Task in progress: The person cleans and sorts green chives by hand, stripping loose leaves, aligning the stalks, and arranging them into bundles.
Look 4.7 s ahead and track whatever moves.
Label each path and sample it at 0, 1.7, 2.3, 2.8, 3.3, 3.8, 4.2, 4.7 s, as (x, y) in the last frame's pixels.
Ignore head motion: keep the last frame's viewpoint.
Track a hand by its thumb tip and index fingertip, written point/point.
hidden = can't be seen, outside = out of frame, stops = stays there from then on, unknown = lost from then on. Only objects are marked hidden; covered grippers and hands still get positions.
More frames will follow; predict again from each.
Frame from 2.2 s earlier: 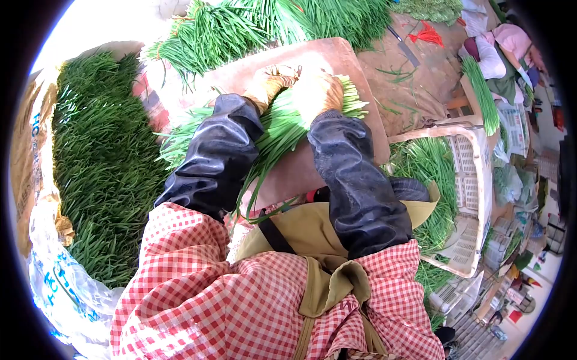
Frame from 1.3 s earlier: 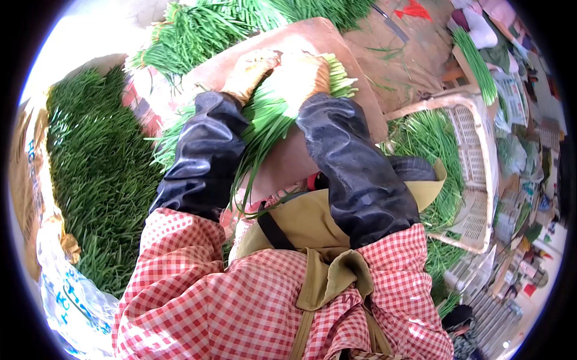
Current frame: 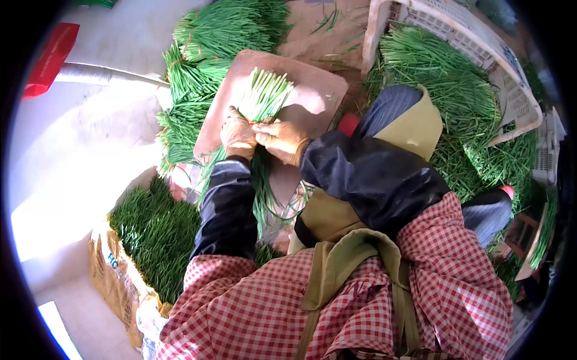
tied bundle of green chives: (255, 135) (284, 87) (284, 81) (286, 78) (279, 79) (186, 58) (271, 22) (271, 22)
left hand: (266, 123)/(229, 109) (266, 131)/(250, 109) (268, 136)/(238, 105) (270, 132)/(241, 110) (271, 128)/(235, 98) (146, 100)/(131, 79) (247, 52)/(252, 29) (347, 25)/(352, 14)
right hand: (254, 134)/(250, 131) (282, 117)/(276, 117) (262, 138)/(259, 142) (283, 127)/(281, 128) (375, 16)/(362, 19) (495, 138)/(489, 133) (504, 243)/(502, 241) (464, 251)/(465, 250)

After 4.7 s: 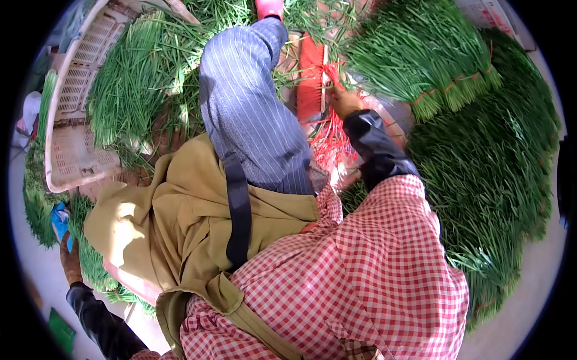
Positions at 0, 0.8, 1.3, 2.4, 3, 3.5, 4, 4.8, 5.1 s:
red tying string: (332, 76) (262, 54) (127, 47) (115, 268) (143, 282) (133, 275) (125, 268) stops
a few green chive stalks: hidden hidden hidden (120, 151) (120, 174) (63, 179) (62, 230) (63, 191) (71, 170)
left hand: (73, 242)/(67, 232) (78, 220)/(72, 212) (104, 211)/(92, 180) (117, 263)/(120, 259) (118, 272)/(125, 262) (71, 211)/(56, 195) (53, 223)/(56, 211) (51, 180)/(58, 172) (63, 154)/(74, 145)
right hand: (330, 97)/(331, 94) (339, 109)/(339, 113) (141, 99)/(138, 103) (118, 145)/(117, 143) (119, 167)/(120, 162) (46, 161)/(50, 168) (133, 124)/(137, 122) (182, 127)/(167, 128) (220, 26)/(215, 20)

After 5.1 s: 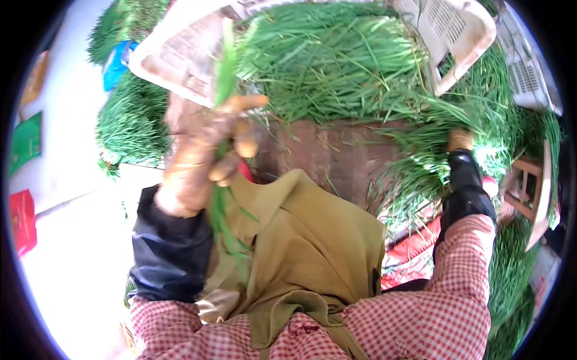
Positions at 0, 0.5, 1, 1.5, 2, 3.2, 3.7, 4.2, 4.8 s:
a few green chive stalks: (221, 153) (319, 282) (304, 337) (247, 314) (259, 298) (293, 333) (154, 322) (88, 306) (144, 230)
left hand: (235, 110)/(260, 106) (363, 317)/(376, 270) outside/(316, 339) (242, 300)/(262, 293) (256, 336)/(281, 305) outside/(345, 335) (132, 342)/(165, 329) (68, 298)/(74, 284) (145, 230)/(131, 219)
right hand: (446, 144)/(448, 132) (510, 211)/(456, 146) (408, 339)/(393, 329) outside/(289, 356) (338, 299)/(327, 296) (384, 349)/(369, 342) (399, 213)/(404, 173) (179, 223)/(182, 211) (163, 279)/(155, 264)

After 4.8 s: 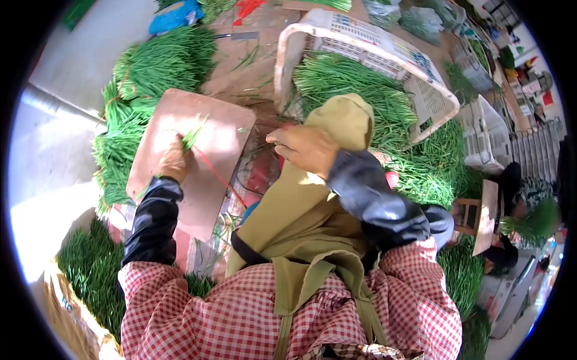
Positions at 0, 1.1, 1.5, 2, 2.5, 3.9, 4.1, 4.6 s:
a few green chive stalks: (180, 151) (189, 133) stops
large bunch of loose green chives: (347, 79) (311, 73) (308, 72) (306, 76) (307, 77) (412, 93) (430, 122) (396, 100)
left hand: (182, 151)/(176, 134) (293, 93)/(299, 97) (288, 84)/(297, 84) (287, 94)/(297, 96) (290, 89)/(294, 93) (466, 29)/(454, 50) (464, 23)/(447, 35) (396, 70)/(406, 80)
right hand: (280, 151)/(275, 139) (315, 65)/(310, 62) (295, 82)/(295, 74) (298, 70)/(298, 71) (307, 97)/(296, 82) (453, 51)/(444, 39) (480, 78)/(465, 60) (437, 54)/(413, 43)

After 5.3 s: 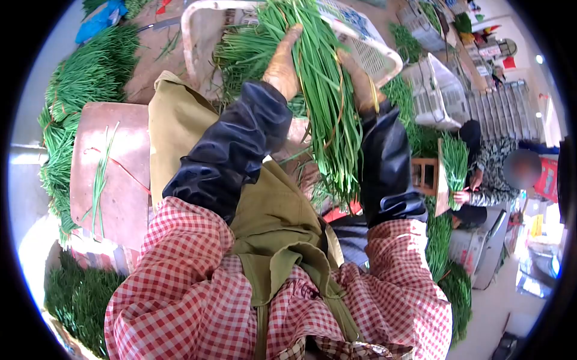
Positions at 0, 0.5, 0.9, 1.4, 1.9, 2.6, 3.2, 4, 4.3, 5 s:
large bunch of loose green chives: (320, 81) (313, 62) (304, 60) (323, 83) (331, 62) (342, 47) (337, 41) (330, 45) (326, 46) (326, 56)
left hand: (299, 29)/(310, 31) outside (283, 27)/(297, 29) (310, 43)/(328, 40) (333, 31)/(340, 35) (345, 26)/(350, 30) (340, 21)/(343, 23) (335, 25)/(335, 27) (332, 28)/(329, 27) (326, 32)/(323, 32)
right hand: (343, 52)/(332, 46) (330, 9)/(314, 11) (340, 23)/(320, 22) (392, 119)/(363, 114) (373, 197)/(364, 192) (403, 155)/(403, 152) (337, 203)/(339, 203) (310, 200)/(314, 202) (353, 175)/(348, 177) (319, 184)/(318, 185)

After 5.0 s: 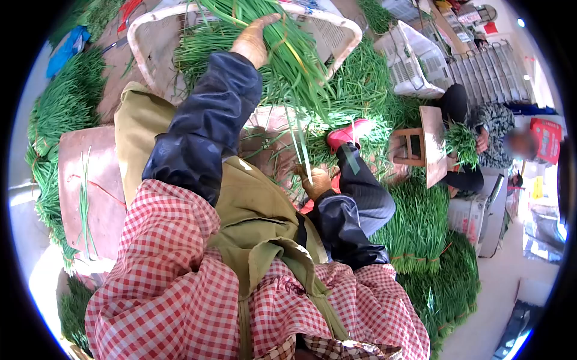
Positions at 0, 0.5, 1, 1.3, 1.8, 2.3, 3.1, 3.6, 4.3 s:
large bunch of loose green chives: (281, 40) (275, 30) (263, 23) (265, 30) (252, 24) (268, 44) (251, 33) (299, 144) (295, 158)
left hand: (276, 16)/(274, 17) (273, 9)/(275, 8) (266, 5)/(266, 5) (257, 9)/(262, 10) (255, 3)/(261, 6) (262, 24)/(265, 20) (273, 42)/(281, 40) (323, 131)/(337, 140) (308, 148)/(315, 153)
right hand: (300, 171)/(299, 173) (306, 165)/(308, 170) (272, 161)/(270, 165) (299, 176)/(305, 171) (281, 167)/(286, 160) (289, 121)/(264, 134) (274, 73)/(276, 64) (332, 163)/(329, 158) (334, 158)/(325, 164)

